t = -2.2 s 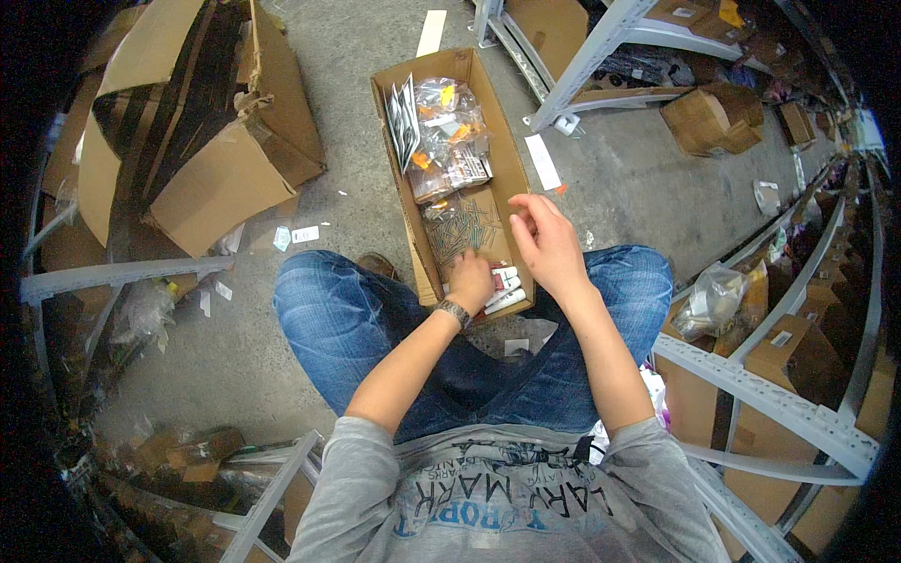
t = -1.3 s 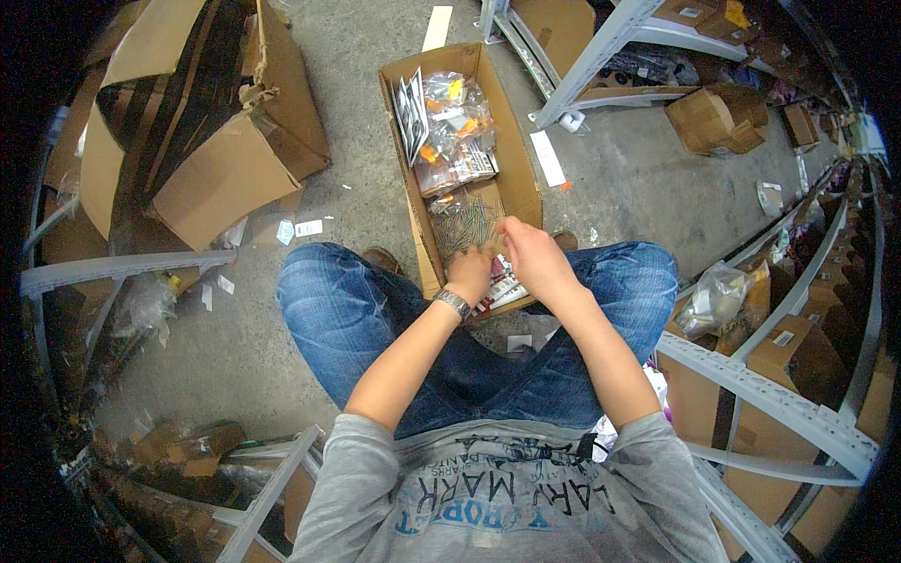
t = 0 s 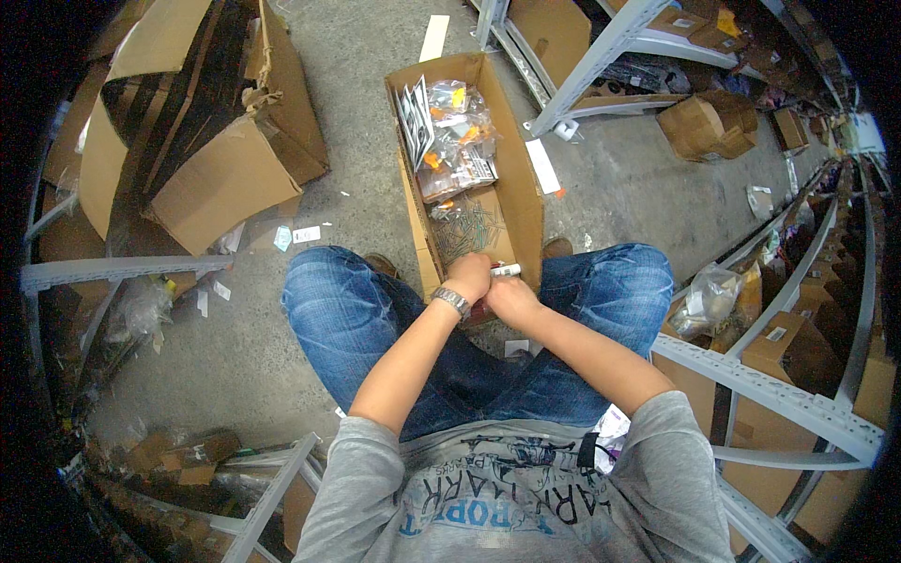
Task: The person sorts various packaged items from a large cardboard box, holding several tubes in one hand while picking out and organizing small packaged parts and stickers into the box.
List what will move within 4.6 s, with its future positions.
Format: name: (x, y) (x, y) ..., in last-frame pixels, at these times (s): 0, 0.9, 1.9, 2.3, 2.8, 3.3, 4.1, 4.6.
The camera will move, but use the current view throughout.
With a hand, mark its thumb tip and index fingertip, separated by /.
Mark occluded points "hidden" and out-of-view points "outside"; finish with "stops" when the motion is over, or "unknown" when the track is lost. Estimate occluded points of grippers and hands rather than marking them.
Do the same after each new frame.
bunch of white and red tubes: (503, 273) (496, 285) stops
left hand: (487, 272)/(481, 275) (482, 273)/(479, 274) (501, 301)/(480, 271) stops
right hand: (492, 298)/(493, 296) (507, 285)/(504, 281) (472, 245)/(482, 213) (472, 236)/(477, 205) (457, 221)/(456, 207) (467, 217)/(467, 200) (457, 239)/(455, 217) (462, 242)/(453, 223)

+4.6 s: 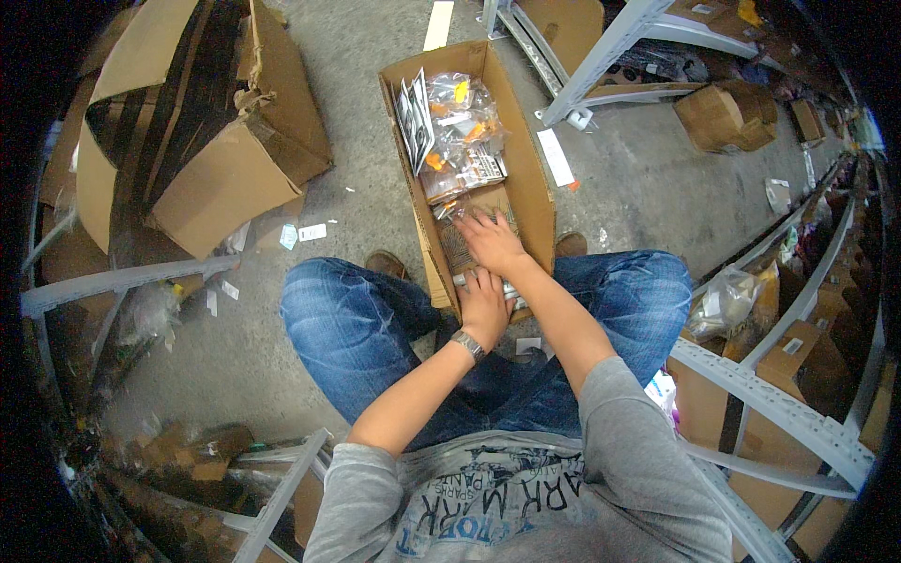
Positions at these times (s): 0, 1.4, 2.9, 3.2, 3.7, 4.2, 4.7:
pile of thin metal pins: (469, 236) (473, 225) (489, 228) (489, 227) (488, 227) (490, 225) (492, 219)
left hand: (509, 299)/(489, 272) (497, 327)/(486, 275) stops
right hand: (470, 241)/(460, 221) (474, 249)/(464, 238) (470, 270)/(459, 266) (471, 271)/(463, 267) (471, 272)/(459, 270) (474, 271)/(474, 270) (487, 258)/(483, 251)

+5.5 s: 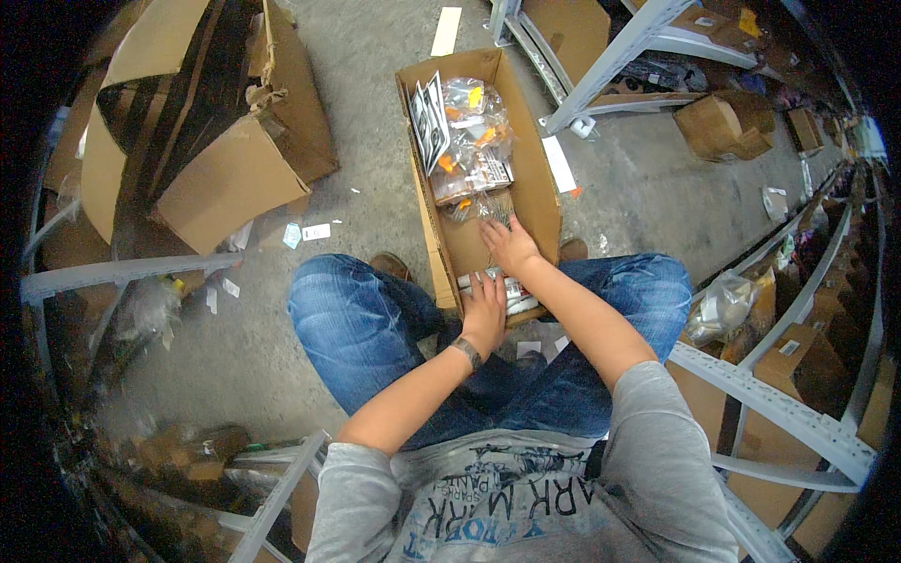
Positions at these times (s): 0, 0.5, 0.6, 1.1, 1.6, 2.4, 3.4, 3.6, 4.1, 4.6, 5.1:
pile of thin metal pins: (496, 213) (495, 222) (494, 220) (493, 215) (497, 215) (496, 213) (508, 229) (505, 228) (492, 222) stops
small clear bag with orange part: hidden hidden hidden hidden hidden hidden hidden (469, 100) (465, 101) (489, 75) (464, 247)
right hand: (496, 255)/(480, 231) (495, 268)/(493, 265) (492, 267)/(490, 265) (503, 258)/(505, 254) (486, 257)/(472, 234) (494, 253)/(486, 231) (466, 249)/(458, 236) (474, 193)/(470, 183) (462, 131)/(471, 88) (490, 96)/(498, 69) (477, 261)/(460, 247)

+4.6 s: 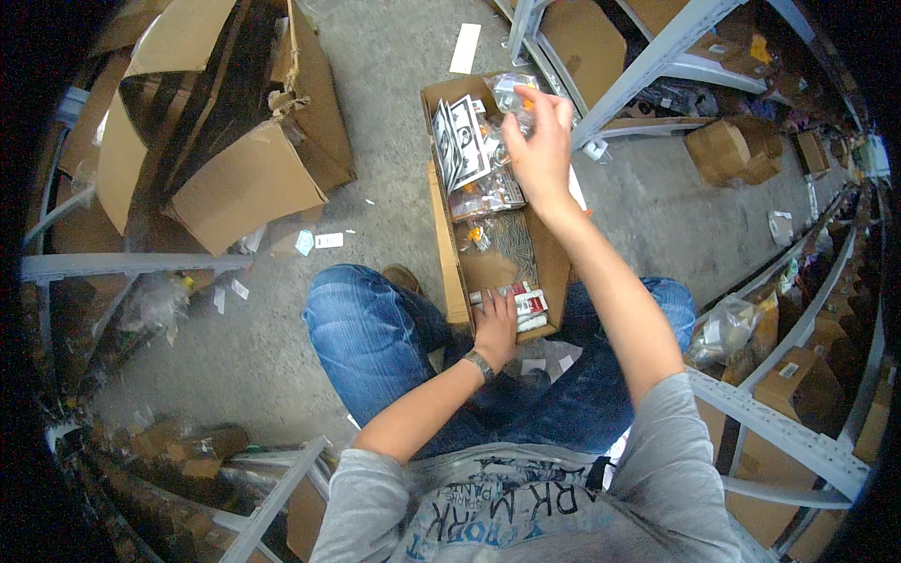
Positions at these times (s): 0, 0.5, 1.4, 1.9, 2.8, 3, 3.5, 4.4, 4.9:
bunch of white and red tubes: (520, 308) (519, 315) (513, 316) (519, 310) (523, 306) (524, 308) (525, 306) (492, 316) (493, 314)
small clear bag with orange part: (514, 99) (478, 264) (479, 263) (488, 259) (483, 254) (483, 254) (483, 254) hidden hidden
small clear bag with orange part: hidden hidden (504, 139) (504, 139) (498, 135) (493, 141) (498, 142) (484, 262) (483, 257)
left hand: (516, 343)/(507, 292) (515, 334)/(512, 295) (509, 327)/(504, 301) (509, 337)/(511, 292) (522, 310)/(500, 283) (519, 307)/(499, 277) (519, 309)/(510, 279) (538, 355)/(535, 325) (533, 352)/(534, 326)
right hand: (513, 120)/(522, 92) (489, 278)/(474, 263) (487, 280)/(492, 252) (503, 247)/(506, 222) (510, 154)/(504, 136) (508, 151)/(506, 140) (529, 149)/(532, 143) (493, 289)/(493, 279) (493, 280)/(490, 271)

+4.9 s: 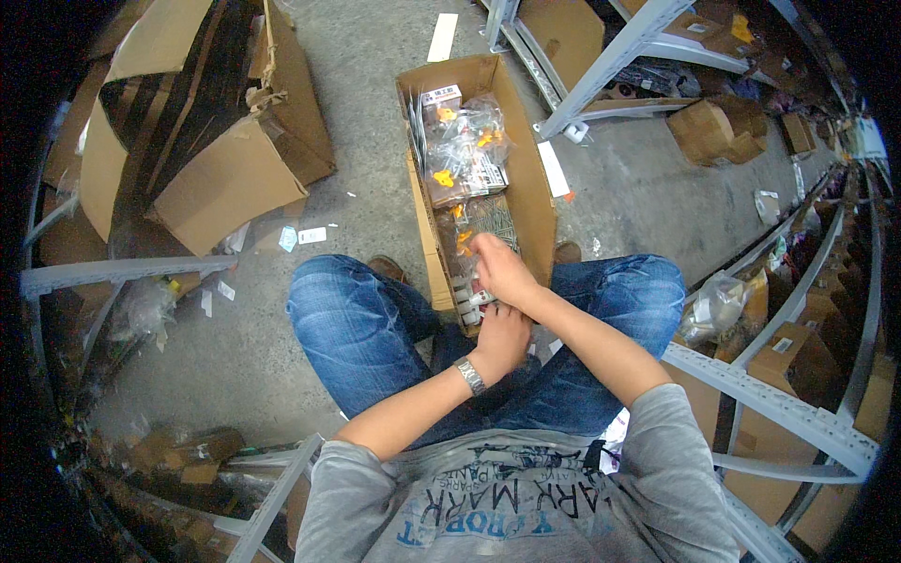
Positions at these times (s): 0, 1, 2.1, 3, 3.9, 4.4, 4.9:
bunch of white and red tubes: (480, 300) (501, 292) stops
left hand: (522, 336)/(521, 310) (490, 295)/(479, 277) (455, 230)/(418, 200) (445, 233)/(422, 207) (443, 229)/(420, 194) stops
right hand: (478, 264)/(475, 255) (490, 241)/(485, 223) (490, 245)/(482, 222) (493, 248)/(478, 229) (506, 266)/(498, 253) (491, 232)/(479, 213) (495, 228)/(492, 218)

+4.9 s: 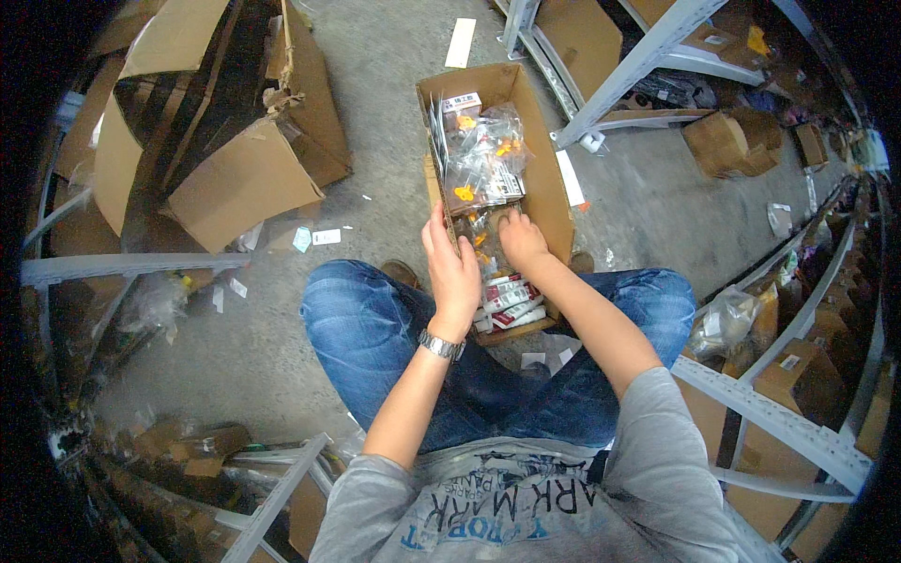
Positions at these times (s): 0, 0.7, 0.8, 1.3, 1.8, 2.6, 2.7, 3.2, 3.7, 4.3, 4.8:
pile of thin metal pins: (505, 221) (518, 250) (518, 250) (518, 250) hidden hidden hidden hidden hidden hidden hidden
stack of dollar bill stickers: (436, 139) (436, 139) (436, 139) (436, 139) (436, 139) (436, 139) (436, 139) (436, 139) (436, 139) (485, 167) (402, 215)
clear bags with orange parts: (474, 176) (478, 169) (481, 164) (503, 185) (490, 236) (479, 245) stops
small clear bag with orange part: hidden hidden hidden hidden (515, 148) (515, 148) (516, 148) (503, 220) (491, 228) hidden hidden
left hand: (462, 238)/(438, 202) (468, 237)/(437, 203) (471, 237)/(439, 202) (467, 232)/(426, 197) (418, 221)/(406, 202) (443, 219)/(437, 205) (445, 218)/(440, 204) (445, 221)/(437, 208) (442, 221)/(435, 208) (429, 212)/(406, 188) (400, 214)/(375, 194)
right hand: (510, 237)/(507, 227) (509, 172)/(508, 150) (507, 169)/(506, 146) (523, 177)/(528, 162) (505, 251)/(501, 241) (517, 221)/(509, 190) (515, 204)/(512, 168) (519, 243)/(520, 218) (506, 228)/(510, 207) (511, 175)/(510, 168) (503, 155)/(507, 139)

